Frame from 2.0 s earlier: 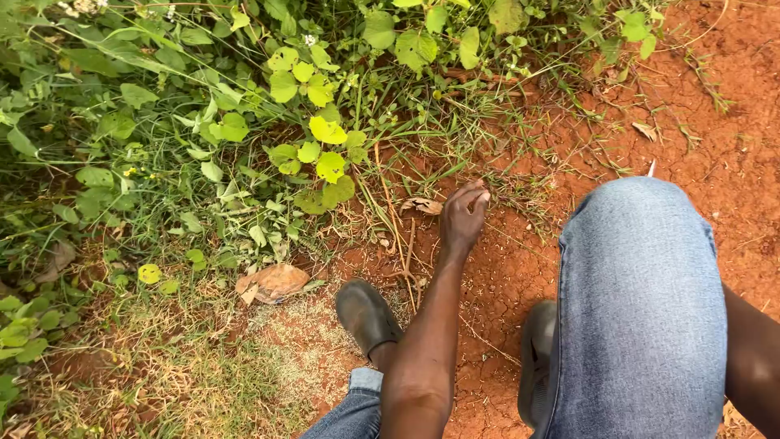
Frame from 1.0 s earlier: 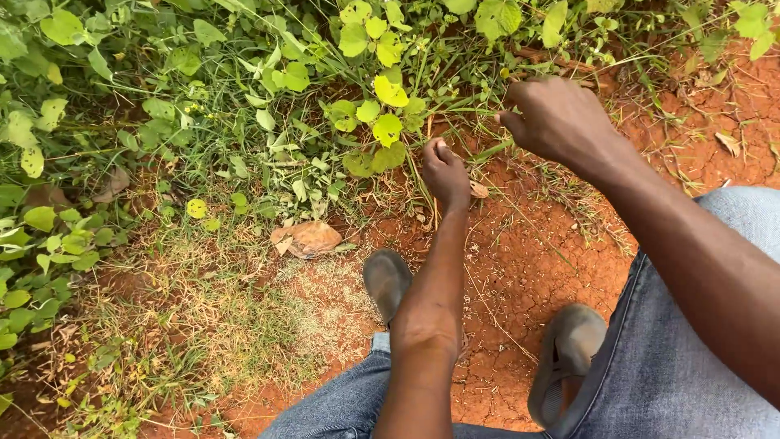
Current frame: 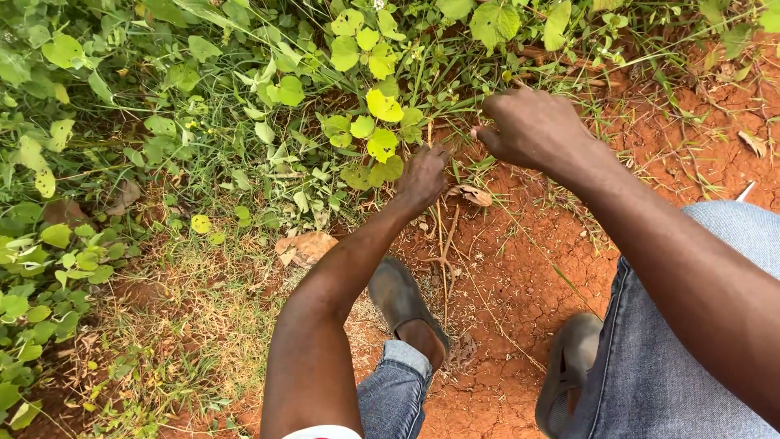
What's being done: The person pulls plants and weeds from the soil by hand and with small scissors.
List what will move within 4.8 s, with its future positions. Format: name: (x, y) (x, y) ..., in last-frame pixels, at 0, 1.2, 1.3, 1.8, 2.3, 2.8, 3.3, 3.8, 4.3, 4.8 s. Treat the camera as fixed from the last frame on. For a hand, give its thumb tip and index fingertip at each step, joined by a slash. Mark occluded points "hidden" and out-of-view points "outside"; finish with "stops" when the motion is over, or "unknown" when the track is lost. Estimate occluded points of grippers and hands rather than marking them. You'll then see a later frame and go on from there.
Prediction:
left hand: (429, 173)/(448, 155) (401, 144)/(395, 156) (399, 142)/(393, 153) (384, 141)/(376, 141) (385, 141)/(377, 146) (384, 144)/(377, 146) (367, 154)/(366, 145) (382, 139)/(375, 146) (400, 134)/(395, 136) (402, 128)/(394, 132)
right hand: (479, 137)/(507, 131) (502, 142)/(527, 133) (503, 144)/(524, 132) (508, 147)/(533, 135) (512, 146)/(537, 135) (512, 157)/(535, 142) (517, 157)/(539, 141) (516, 162)/(536, 144) (503, 154)/(495, 115) (455, 154)/(452, 113)

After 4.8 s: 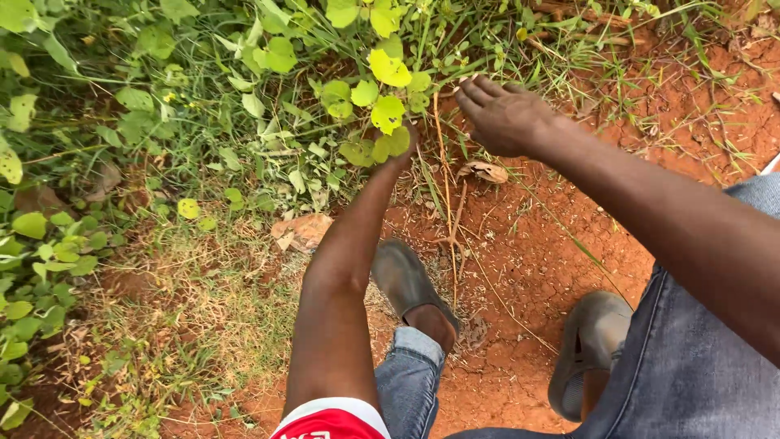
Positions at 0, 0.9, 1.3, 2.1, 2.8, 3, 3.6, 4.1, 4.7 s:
small scissors with red and black handles: (771, 166) (771, 166) (771, 166) (771, 166) (771, 166) (771, 166) (771, 166) (753, 178) (735, 157)
bunch of leafy weed stems: hidden hidden hidden hidden hidden hidden (531, 155) (522, 171) (521, 180)
left hand: (407, 110)/(398, 115) (432, 126)/(431, 113) (436, 141)/(433, 138) (422, 101)/(419, 100) (409, 105)/(413, 103) (423, 106)/(434, 106) (553, 111)/(581, 113) (545, 144)/(569, 154) (544, 144)/(569, 156)
right hand: (465, 132)/(459, 88) (466, 121)/(453, 98) (462, 135)/(456, 107) (472, 152)/(462, 116) (477, 133)/(478, 112) (518, 123)/(521, 99) (634, 149)/(627, 139) (708, 187)/(726, 180) (710, 156)/(727, 150)

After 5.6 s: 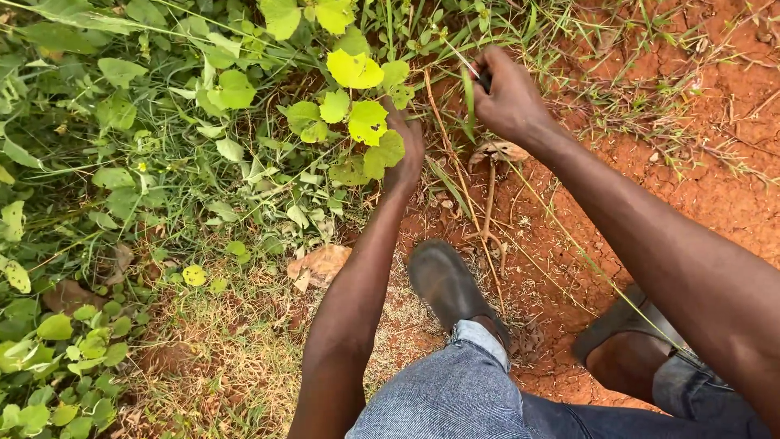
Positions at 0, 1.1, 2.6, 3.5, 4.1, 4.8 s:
small scissors with red and black handles: (474, 72) hidden hidden (453, 86) stops
left hand: (410, 118)/(394, 102) (386, 146)/(376, 141) (426, 123)/(409, 108) (423, 115)/(424, 115) (385, 89)/(386, 81) (370, 98)/(379, 94)
right hand: (477, 91)/(475, 81) (484, 111)/(489, 111) (465, 107)/(473, 112) (469, 92)/(477, 99) (476, 94)/(484, 103) (470, 94)/(481, 99)

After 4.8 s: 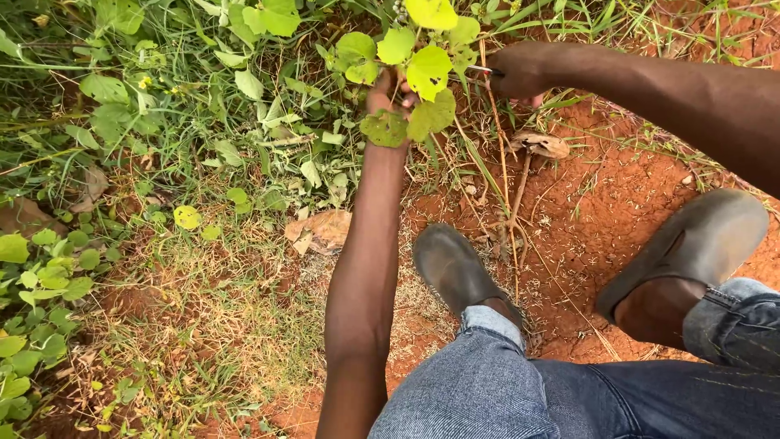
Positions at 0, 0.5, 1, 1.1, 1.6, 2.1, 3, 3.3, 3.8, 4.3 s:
small scissors with red and black handles: (490, 71) (470, 58) (452, 63) (451, 61) (450, 55) (427, 50) (417, 74) (415, 76) (424, 101) (431, 98)
bunch of leafy weed stems: hidden (442, 149) (448, 144) (446, 143) (452, 151) (437, 145) (463, 133) (461, 140) (480, 164) (470, 170)
left hand: (387, 70)/(397, 67) (390, 79)/(396, 67) (387, 91)/(393, 80) (388, 95)/(389, 83) (378, 112)/(380, 103) (369, 79)/(387, 69) (382, 67)/(383, 65) (382, 78)/(381, 78) (380, 95)/(383, 94) (368, 116)/(376, 119)
right hand: (493, 83)/(501, 89) (471, 74)/(487, 84) (453, 79)/(463, 89) (452, 77)/(463, 88) (444, 75)/(460, 87) (423, 80)/(434, 85) (410, 91)/(413, 96) (412, 99)/(415, 103) (418, 119)/(421, 127) (423, 116)/(432, 126)

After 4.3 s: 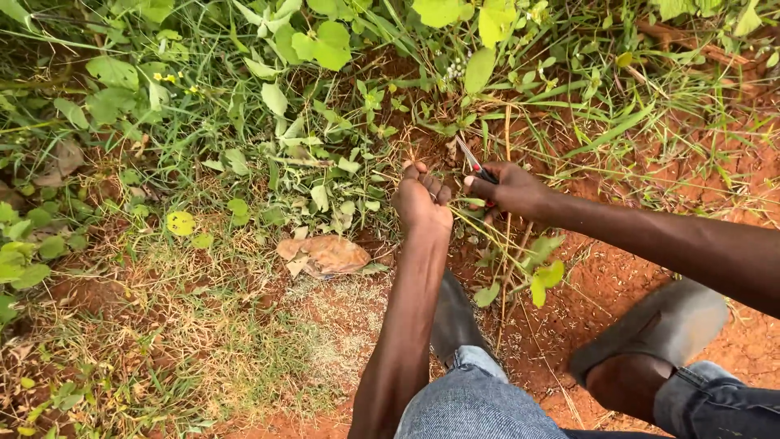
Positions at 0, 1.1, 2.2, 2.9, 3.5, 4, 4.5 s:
small scissors with red and black handles: (477, 168) (474, 144) (531, 161) (514, 173) (522, 198) (533, 186) (600, 105)
bunch of leafy weed stems: (500, 244) (458, 306) (405, 259) (412, 270) (406, 267) (407, 267) (379, 268)
left hand: (413, 168)/(422, 174) (437, 193)/(454, 192) (445, 178)/(448, 164) (472, 166)/(471, 181) (484, 179)/(489, 186) (492, 167)/(499, 176) (462, 190)/(430, 182)
right hand: (466, 183)/(470, 193) (470, 166)/(473, 173) (535, 177)/(559, 182) (537, 171)/(542, 185) (537, 204)/(545, 208) (537, 205)/(543, 213) (590, 130)/(610, 133)

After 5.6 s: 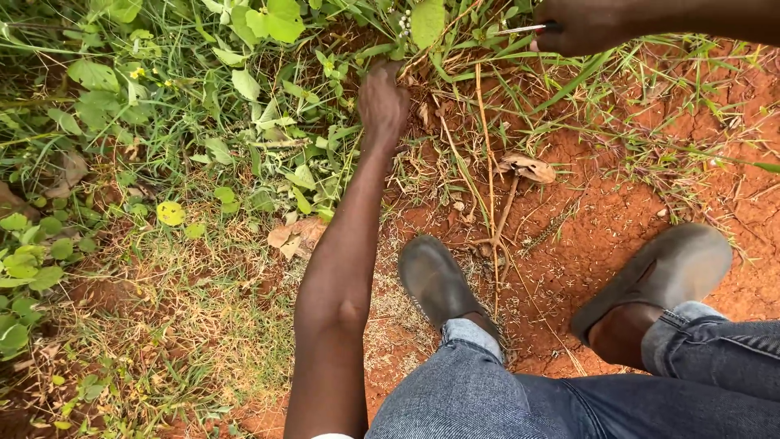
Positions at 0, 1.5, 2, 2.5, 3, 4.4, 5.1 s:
small scissors with red and black handles: (536, 28) (536, 54) (491, 86) (512, 85) (516, 80) (512, 81) (517, 88)
bunch of leafy weed stems: (335, 195) (383, 166) (385, 168) (374, 192) (386, 203) (366, 190) (371, 187)
left hand: (389, 87)/(399, 62) (416, 104)/(408, 92) (425, 98)/(413, 91) (402, 95)/(404, 104) (416, 79)/(417, 88) (401, 88)/(408, 98) (413, 87)/(412, 88)
right hand: (535, 46)/(551, 43) (534, 68)/(558, 65) (499, 95)/(513, 94) (519, 97)/(536, 96) (522, 92)/(532, 91) (521, 95)/(532, 89) (526, 99)/(538, 96)

